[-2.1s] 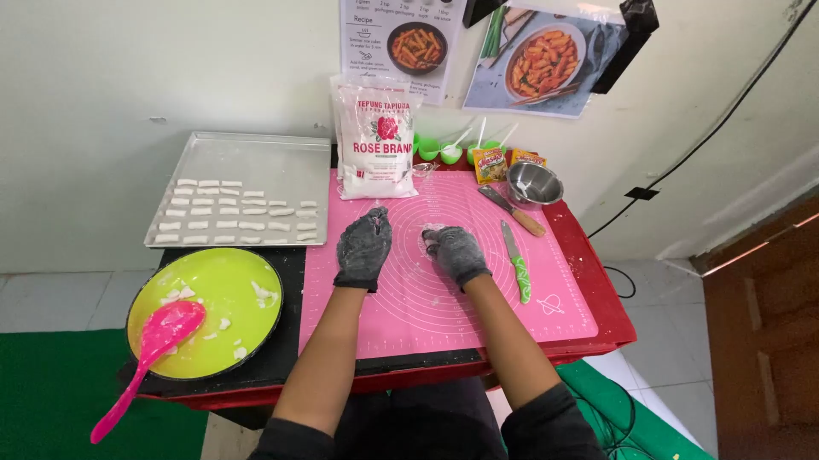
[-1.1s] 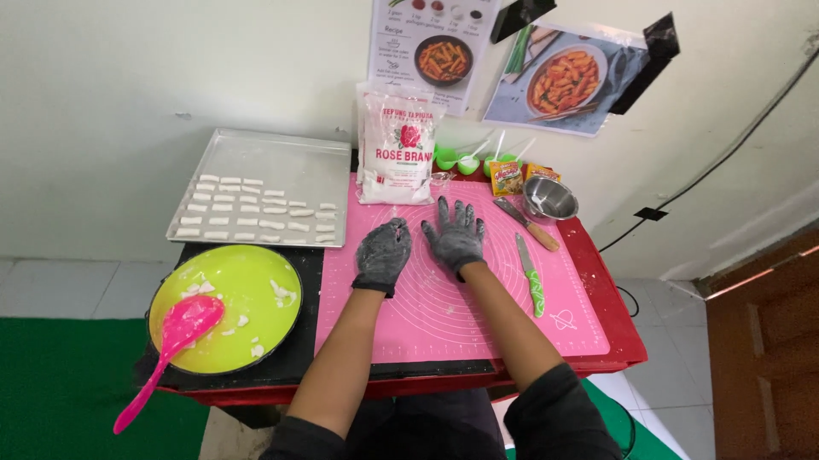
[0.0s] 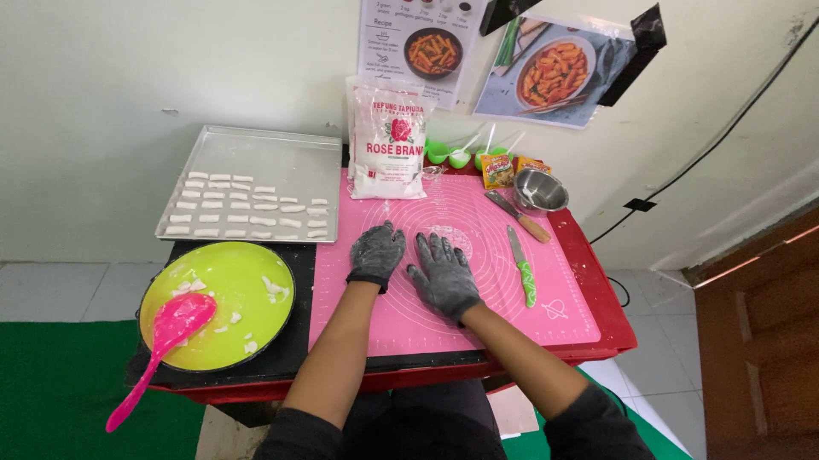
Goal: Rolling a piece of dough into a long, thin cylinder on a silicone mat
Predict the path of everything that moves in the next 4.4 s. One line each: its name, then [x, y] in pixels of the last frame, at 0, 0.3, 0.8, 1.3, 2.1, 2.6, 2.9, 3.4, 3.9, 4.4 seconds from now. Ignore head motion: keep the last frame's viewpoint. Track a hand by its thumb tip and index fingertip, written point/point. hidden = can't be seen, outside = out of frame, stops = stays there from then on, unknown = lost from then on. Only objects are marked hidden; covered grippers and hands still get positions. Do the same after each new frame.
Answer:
white piece of dough: hidden hidden hidden hidden hidden [431, 246] [430, 249] [452, 234] [424, 244] hidden
right hand: [406, 267]/[417, 237] [406, 241]/[421, 218] [403, 230]/[419, 211] [404, 219]/[414, 203] [401, 224]/[409, 206] [425, 255]/[430, 234] [430, 261]/[429, 243] [450, 224]/[442, 218] [427, 240]/[417, 240] [402, 218]/[417, 194]

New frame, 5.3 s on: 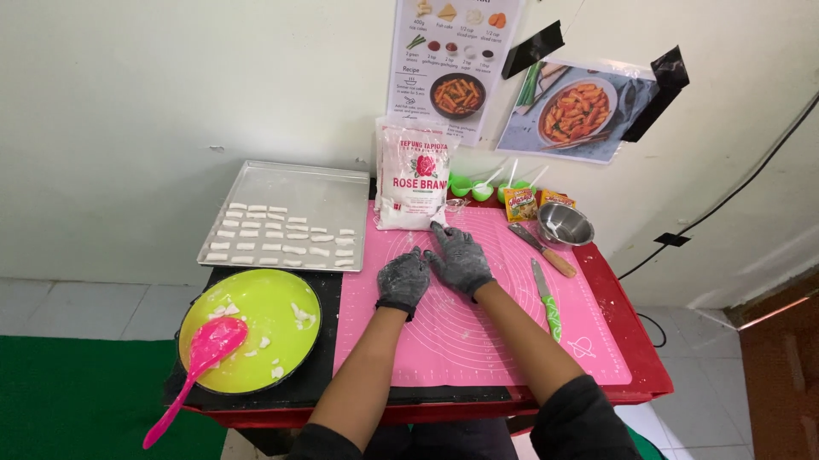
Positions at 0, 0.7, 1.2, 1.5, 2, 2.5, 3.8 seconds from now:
right hand: [425, 252]/[431, 224] [424, 256]/[431, 224] [427, 263]/[433, 239] [429, 243]/[438, 224] [432, 240]/[442, 221] [427, 331]/[439, 289] [435, 233]/[451, 215]

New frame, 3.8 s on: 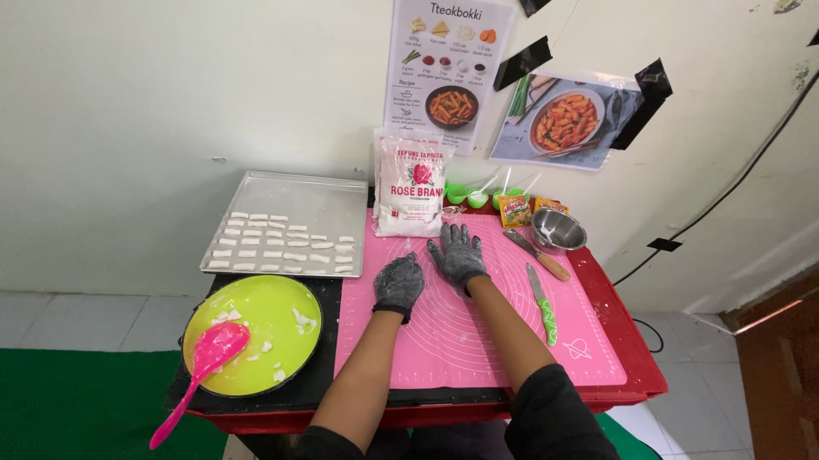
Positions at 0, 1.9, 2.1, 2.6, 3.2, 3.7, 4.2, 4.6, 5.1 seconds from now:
left hand: [412, 263]/[414, 255] [453, 343]/[472, 318] [466, 360]/[488, 333] [485, 317]/[497, 287] [465, 356]/[459, 315] [459, 312]/[452, 284] [454, 317]/[449, 287] [458, 310]/[460, 284] [460, 309]/[458, 276]
right hand: [427, 242]/[443, 225] [488, 355]/[481, 327] [481, 363]/[471, 332] [454, 317]/[453, 288] [461, 353]/[459, 317] [455, 307]/[451, 285] stops

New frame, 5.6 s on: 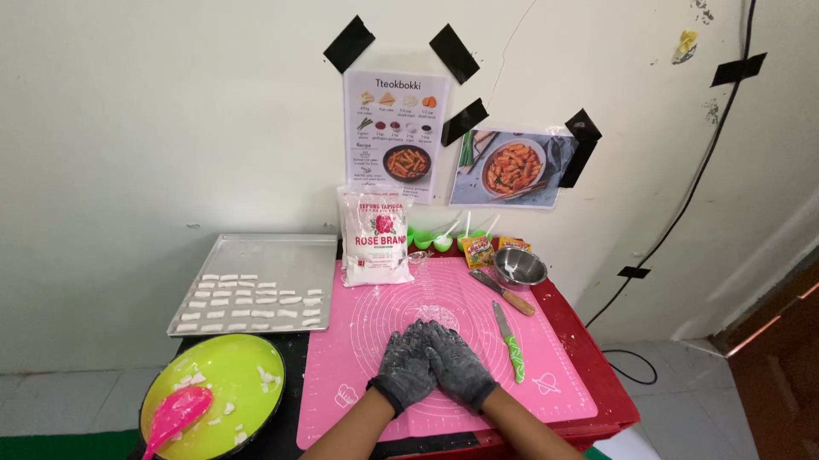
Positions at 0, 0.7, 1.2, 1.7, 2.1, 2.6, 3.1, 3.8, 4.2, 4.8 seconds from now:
left hand: [445, 365]/[435, 326] [453, 393]/[438, 343] [457, 389]/[440, 342] [450, 401]/[436, 350] [453, 368]/[441, 332] [441, 361]/[427, 328] [437, 362]/[423, 325] [433, 351]/[429, 315] [437, 411]/[425, 362] [436, 378]/[426, 334]
right hand: [429, 355]/[425, 328] [435, 383]/[431, 345] [424, 339]/[422, 316] [431, 398]/[434, 350] [426, 355]/[425, 329] [433, 341]/[429, 318] [433, 353]/[426, 327] [421, 350]/[426, 319] [437, 404]/[436, 363] [421, 372]/[424, 333]

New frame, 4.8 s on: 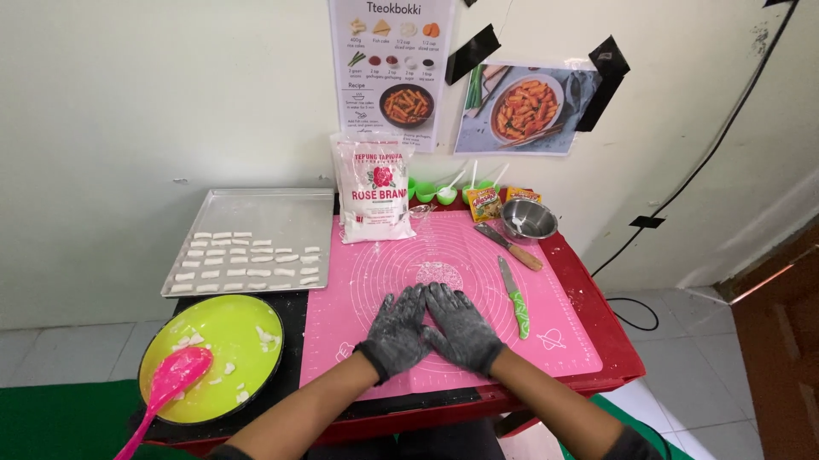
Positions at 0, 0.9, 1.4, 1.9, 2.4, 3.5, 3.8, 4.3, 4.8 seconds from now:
white piece of dough: [430, 302] [430, 302] [430, 302] hidden hidden [402, 301] [411, 291] [423, 277] [426, 309]
left hand: [436, 334]/[426, 291] [442, 320]/[435, 274] [449, 378]/[435, 322] [434, 320]/[432, 287] [428, 271]/[427, 259] [444, 349]/[432, 300] [436, 293]/[427, 264] [435, 292]/[424, 259] [438, 381]/[423, 325]
right hand: [421, 331]/[424, 291] [417, 311]/[421, 277] [446, 364]/[444, 323] [435, 317]/[429, 286] [421, 272]/[418, 250] [426, 337]/[423, 299] [412, 293]/[414, 265] [415, 290]/[420, 262] [433, 377]/[432, 328]

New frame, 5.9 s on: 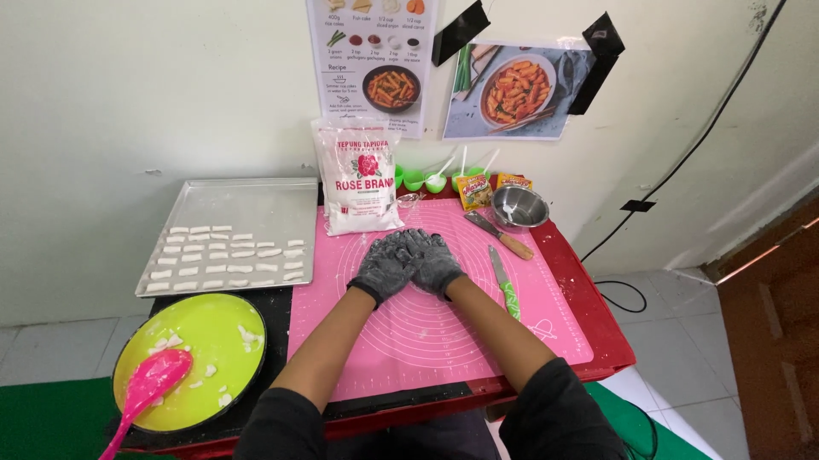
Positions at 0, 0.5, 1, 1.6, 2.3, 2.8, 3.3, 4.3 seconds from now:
left hand: [422, 262]/[412, 246] [429, 320]/[420, 283] [427, 377]/[416, 326] [424, 283]/[424, 264] [423, 302]/[422, 271] [423, 387]/[411, 330] [428, 312]/[420, 270] [423, 362]/[411, 312]
right hand: [399, 269]/[396, 245] [413, 327]/[411, 277] [429, 374]/[423, 325] [403, 289]/[404, 252] [413, 306]/[410, 266] [439, 366]/[427, 323] [415, 293]/[412, 267] [434, 331]/[414, 304]

